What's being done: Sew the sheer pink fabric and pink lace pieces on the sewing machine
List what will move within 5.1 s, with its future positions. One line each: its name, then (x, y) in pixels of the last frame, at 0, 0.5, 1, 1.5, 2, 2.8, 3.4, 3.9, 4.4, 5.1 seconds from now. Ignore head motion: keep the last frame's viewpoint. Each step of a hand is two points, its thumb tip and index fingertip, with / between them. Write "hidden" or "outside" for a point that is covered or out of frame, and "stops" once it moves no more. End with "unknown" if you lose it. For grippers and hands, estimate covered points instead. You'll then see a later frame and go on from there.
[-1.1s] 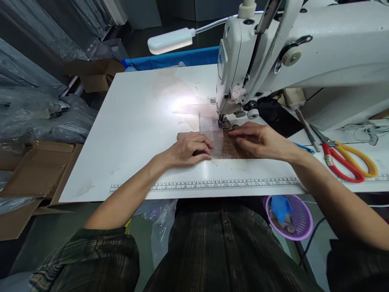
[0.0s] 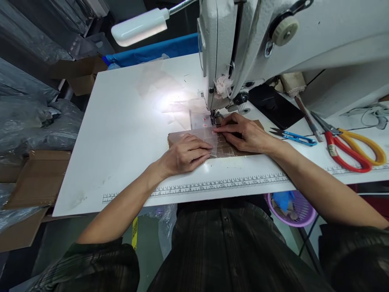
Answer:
sheer pink fabric piece: (201, 126) (200, 125) (200, 120) (198, 118) (196, 114) (195, 111) (194, 109) (192, 107) (191, 105) (190, 102)
left hand: (210, 157)/(212, 157) (211, 158)/(213, 158) (209, 155)/(213, 158) (210, 147)/(212, 149) (212, 144)/(212, 145) (212, 138)/(213, 139) (212, 141)/(214, 141) (210, 144)/(214, 138) (208, 143)/(213, 133) (208, 142)/(212, 127)
right hand: (225, 136)/(213, 132) (226, 137)/(212, 135) (226, 140)/(212, 138) (225, 140)/(212, 135) (224, 140)/(213, 133) (231, 129)/(218, 123) (227, 138)/(212, 133) (224, 137)/(211, 130) (224, 140)/(212, 133) (227, 135)/(214, 129)

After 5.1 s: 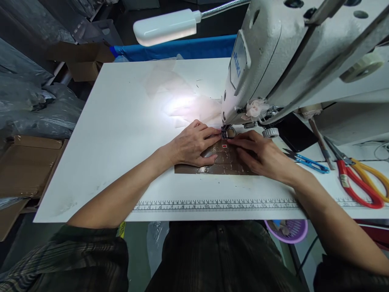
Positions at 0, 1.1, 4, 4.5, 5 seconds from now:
sheer pink fabric piece: (203, 112) (192, 112) (190, 123) (194, 142) (192, 140)
left hand: (217, 156)/(222, 140) (218, 151)/(210, 127) (206, 139)/(204, 136) (216, 143)/(209, 143) (212, 140)/(208, 145)
right hand: (239, 151)/(225, 143) (245, 140)/(242, 142) unknown

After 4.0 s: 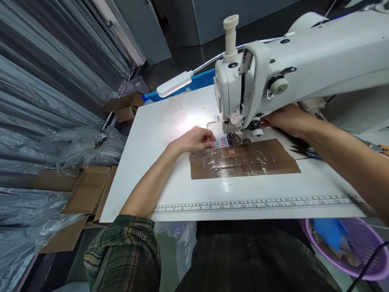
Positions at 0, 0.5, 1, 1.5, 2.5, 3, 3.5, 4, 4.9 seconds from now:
sheer pink fabric piece: (199, 136) (204, 150) (203, 149) (202, 149) (207, 159) (208, 160) (207, 155) stops
blue thread snips: (310, 152) (318, 155) (312, 155) (240, 162) (223, 140) (219, 139) (221, 140) (222, 143) (218, 142)
left hand: (214, 147)/(213, 145) (221, 149)/(218, 150) (219, 147)/(217, 152) (215, 144)/(214, 151) (221, 147)/(218, 153) (221, 146)/(220, 150) (216, 142)/(218, 145) (216, 144)/(216, 136) (215, 149)/(213, 140)

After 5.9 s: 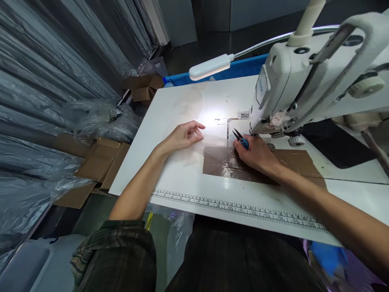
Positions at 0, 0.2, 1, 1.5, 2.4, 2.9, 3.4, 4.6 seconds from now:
sheer pink fabric piece: (190, 148) (188, 146) (185, 134) (185, 133) (194, 138) (197, 128) stops
blue thread snips: (242, 140) (242, 140) (256, 146) (243, 145) (219, 120) (220, 110) (222, 112) (226, 110)
left hand: (203, 139)/(205, 132) (199, 136)/(201, 129) (217, 140)/(222, 141) (217, 149)/(217, 152) (201, 123)/(199, 126) (196, 112)/(192, 121) (196, 115)/(194, 121) (193, 125)/(192, 121)
right hand: (235, 144)/(241, 151) (235, 144)/(241, 151) (251, 152)/(251, 152) (247, 157)/(243, 142) (199, 123)/(209, 123) (205, 104)/(209, 116) (202, 111)/(209, 115) (208, 109)/(214, 113)

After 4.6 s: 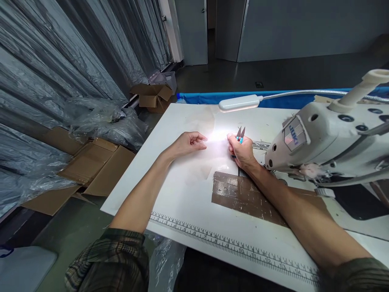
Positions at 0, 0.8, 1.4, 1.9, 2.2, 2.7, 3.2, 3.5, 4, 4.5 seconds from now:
sheer pink fabric piece: (213, 151) (214, 155) (214, 156) (233, 220) (241, 226) (244, 211) stops
blue thread snips: (240, 137) (234, 139) (231, 142) (284, 272) outside (335, 226) stops
left hand: (208, 149)/(206, 143) (216, 144)/(215, 131) (216, 149)/(215, 134) (224, 171)/(226, 160) (240, 227)/(242, 216) (258, 255)/(260, 230) (269, 280)/(268, 256) (266, 274)/(267, 258) stops
right hand: (225, 135)/(230, 140) (221, 139)/(222, 145) (218, 143)/(224, 150) (261, 254)/(259, 259) outside/(287, 278) (277, 231)/(266, 216) (265, 235)/(257, 211) stops

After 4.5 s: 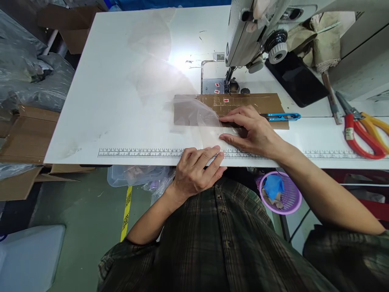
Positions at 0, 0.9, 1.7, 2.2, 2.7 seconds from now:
sheer pink fabric piece: (202, 127) (202, 126) (204, 126) (189, 156) (194, 171)
left hand: (223, 167)/(224, 156) (223, 167)/(224, 156) (225, 168)/(224, 158) (212, 206)/(216, 205) (178, 183)/(195, 171)
right hand: (222, 138)/(217, 124) (221, 141)/(216, 124) (233, 120)/(228, 113) (202, 183)/(198, 177) (210, 205)/(195, 190)

